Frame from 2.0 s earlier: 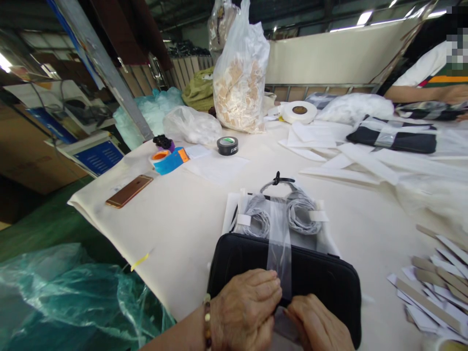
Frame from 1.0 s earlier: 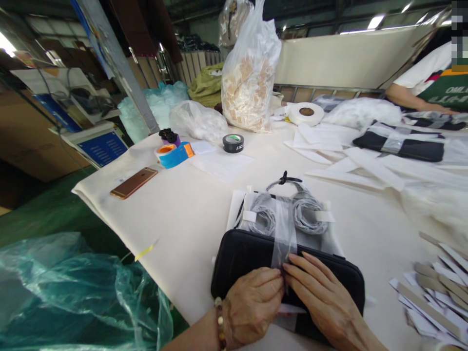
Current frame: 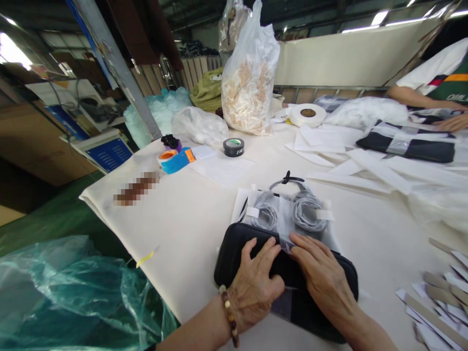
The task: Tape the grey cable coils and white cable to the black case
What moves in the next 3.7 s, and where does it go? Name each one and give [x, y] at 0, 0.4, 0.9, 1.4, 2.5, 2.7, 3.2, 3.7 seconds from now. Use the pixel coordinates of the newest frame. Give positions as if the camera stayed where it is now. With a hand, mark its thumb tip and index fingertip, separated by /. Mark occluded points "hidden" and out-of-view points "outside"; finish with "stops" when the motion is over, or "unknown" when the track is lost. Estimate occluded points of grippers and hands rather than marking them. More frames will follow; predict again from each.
left hand: [274, 279]/[269, 286] [272, 271]/[271, 275] [272, 261]/[277, 260] [269, 256]/[274, 266] [259, 250]/[268, 239] [271, 281]/[282, 270] [267, 277]/[277, 265] [266, 282]/[278, 269]
right hand: [296, 257]/[285, 254] [296, 257]/[284, 255] [293, 267]/[280, 264] [292, 272]/[280, 274] [281, 283]/[268, 277] [281, 284]/[267, 282] [279, 283]/[264, 280] [277, 302]/[265, 281]

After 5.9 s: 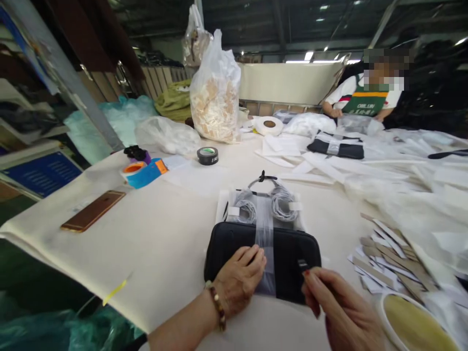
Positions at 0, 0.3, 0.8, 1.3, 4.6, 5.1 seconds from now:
small piece of clear tape: hidden hidden hidden hidden [305, 278] [262, 262]

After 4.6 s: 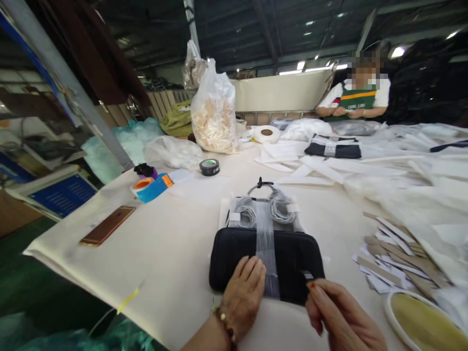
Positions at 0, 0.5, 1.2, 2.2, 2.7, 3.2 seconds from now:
black case bundled with grey cable coils: [265, 244] [265, 244] [265, 244] [265, 244] [268, 247] [231, 259]
small piece of clear tape: [308, 278] [267, 266] [269, 283] hidden hidden hidden
left hand: [256, 286]/[263, 270] [256, 283]/[262, 270] [253, 281]/[259, 282] [251, 297]/[255, 289] [210, 253]/[200, 236] [238, 283]/[238, 257]
right hand: [310, 295]/[303, 291] [258, 266]/[265, 284] [263, 285]/[264, 296] [268, 299]/[253, 285] [310, 262]/[310, 251] [322, 279]/[309, 269]

